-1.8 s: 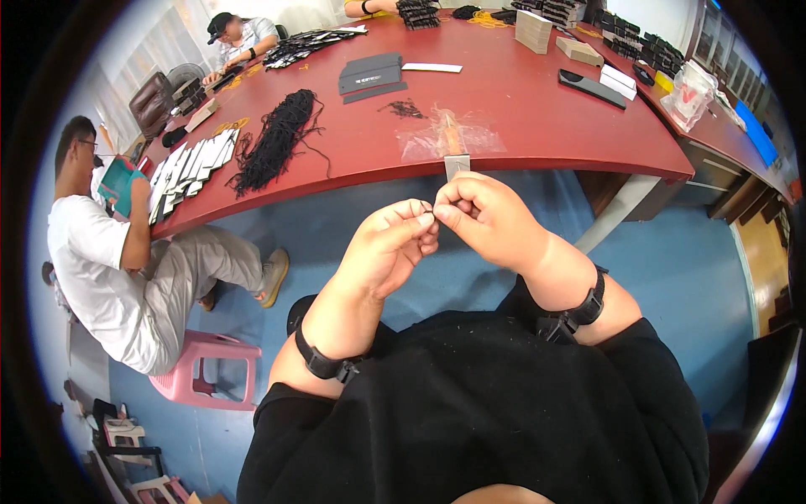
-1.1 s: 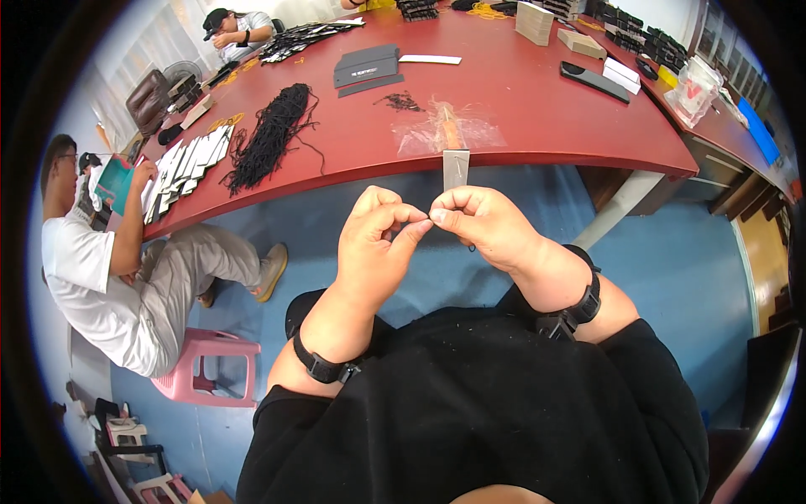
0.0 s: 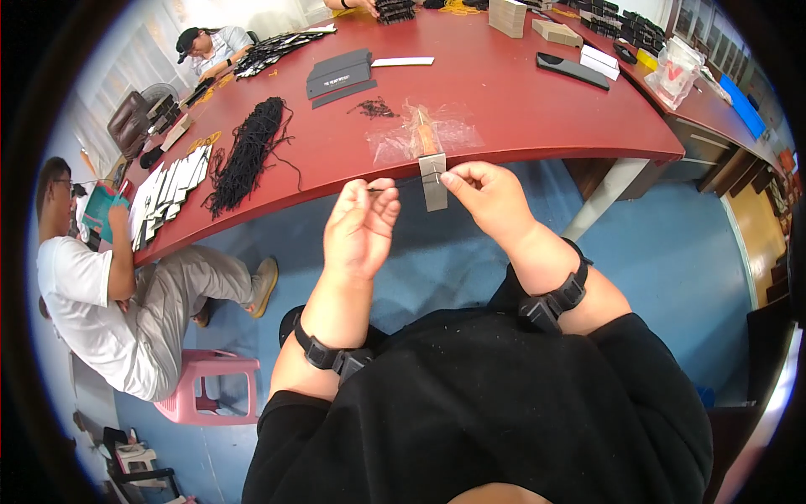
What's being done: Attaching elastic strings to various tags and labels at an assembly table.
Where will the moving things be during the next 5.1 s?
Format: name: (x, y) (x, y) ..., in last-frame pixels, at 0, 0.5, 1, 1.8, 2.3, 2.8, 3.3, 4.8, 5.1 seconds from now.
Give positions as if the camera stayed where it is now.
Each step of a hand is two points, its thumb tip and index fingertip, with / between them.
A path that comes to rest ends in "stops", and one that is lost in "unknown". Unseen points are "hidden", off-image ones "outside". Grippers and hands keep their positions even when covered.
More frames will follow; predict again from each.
black and white tag pair: (433, 183) (430, 216) (428, 239) (409, 242) (411, 235) (282, 202) (448, 80) (444, 235) (176, 138)
black elastic string: (409, 185) (434, 195) (433, 198) (403, 217) hidden hidden hidden hidden hidden
left hand: (359, 191)/(363, 188) (365, 255)/(362, 254) (374, 261)/(371, 262) (394, 222)/(389, 222) (436, 250)/(424, 233) (304, 220)/(274, 192) (368, 163)/(371, 143) (436, 250)/(446, 214) (172, 158)/(174, 146)
right hand: (447, 179)/(444, 177) (440, 222)/(450, 216) (434, 186)/(424, 192) (427, 213)/(409, 195) (451, 181)/(440, 178) (484, 111)/(478, 101) (454, 124)/(445, 112) (463, 252)/(430, 223) (496, 141)/(500, 96)

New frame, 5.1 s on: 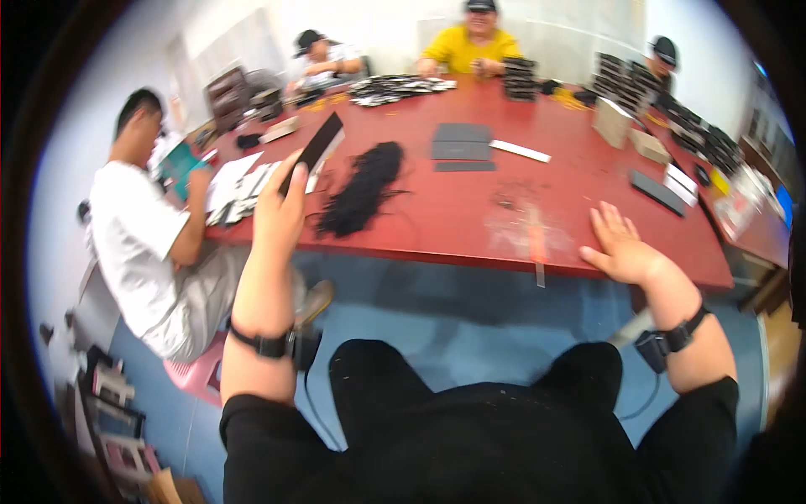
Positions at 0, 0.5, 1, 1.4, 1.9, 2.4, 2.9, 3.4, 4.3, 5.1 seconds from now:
black and white tag pair: (314, 152) (276, 155) (293, 176) stops
pile of small black pins: (513, 197) (513, 197) (513, 197) (513, 197) (500, 201) (504, 198) (493, 192) (487, 193) (473, 195) (473, 195)
white paper tag: hidden hidden hidden (502, 148) (502, 148) (502, 148) (502, 148) (502, 148) (502, 148) (562, 143)
left hand: (303, 168)/(304, 156) (267, 150)/(258, 165) (301, 197)/(286, 190) (308, 199)/(297, 189) (311, 196)/(299, 189) (311, 199)/(300, 192) (312, 200)/(301, 194) (314, 201)/(303, 194) (314, 201)/(303, 195) (313, 195)/(304, 189)
right hand: (586, 253)/(598, 210) (578, 191)/(600, 162) (584, 168)/(597, 148) (555, 184)/(558, 168) (497, 195)/(486, 178) (593, 224)/(592, 203) (494, 194)/(510, 171) (467, 200)/(470, 170) (505, 157)/(501, 136) (575, 168)/(577, 161)

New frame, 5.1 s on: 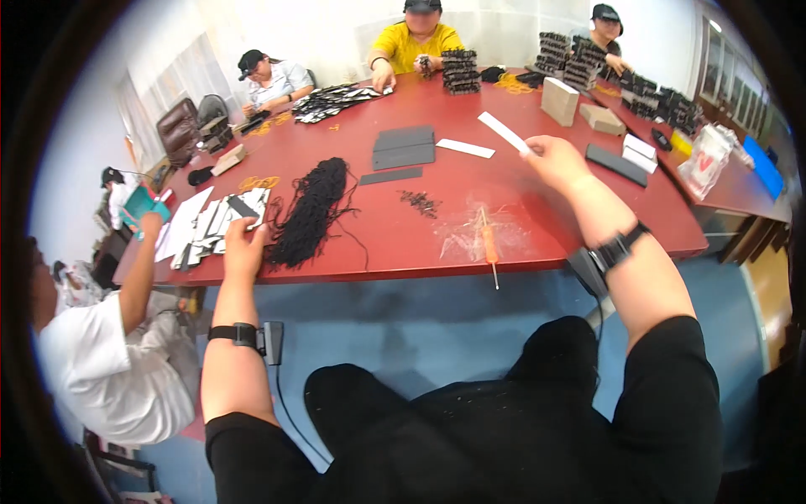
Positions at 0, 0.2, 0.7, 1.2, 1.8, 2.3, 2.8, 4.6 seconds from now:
white paper tag: (505, 134) (538, 184) (560, 182) (563, 190) (511, 318) (507, 307) (493, 291) (488, 281)
black paper tag: (390, 176) (390, 176) (387, 176) (499, 319) (489, 301) (488, 265) stops
left hand: (263, 226)/(254, 221) (339, 198)/(337, 184) (360, 187)/(355, 175) (462, 309)/(476, 275) (487, 293)/(494, 273) (479, 278)/(483, 258) (408, 247)/(405, 234) (385, 239)/(376, 220)
right hand: (523, 157)/(525, 148) (539, 212)/(540, 204) (546, 206)/(543, 191) (550, 212)/(544, 200) (515, 332)/(516, 328) (505, 324)/(503, 320) (493, 306)/(494, 304) (557, 189)/(559, 193)

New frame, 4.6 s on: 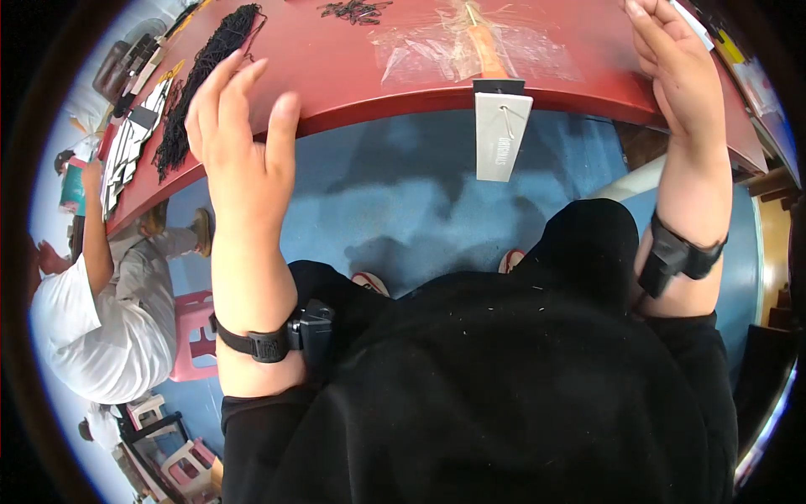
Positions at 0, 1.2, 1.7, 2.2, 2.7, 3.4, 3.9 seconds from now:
left hand: (287, 76)/(267, 49) (297, 363)/(277, 358) (286, 312)/(280, 313) (344, 271)/(343, 270) (358, 237)/(356, 233) unknown
right hand: (627, 2)/(630, 9) (622, 6)/(609, 1) (642, 6)/(639, 4) (717, 50)/(718, 39) unknown

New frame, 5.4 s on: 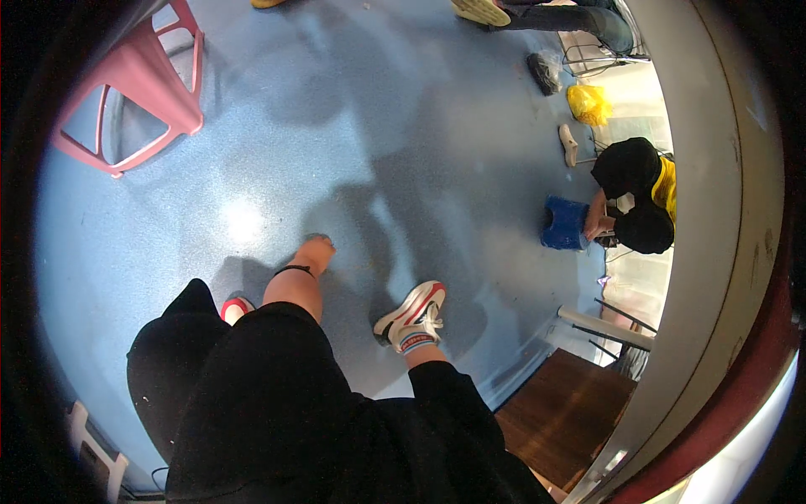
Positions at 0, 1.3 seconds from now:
left hand: (322, 256)/(328, 253) outside
right hand: (627, 501)/(629, 499) outside

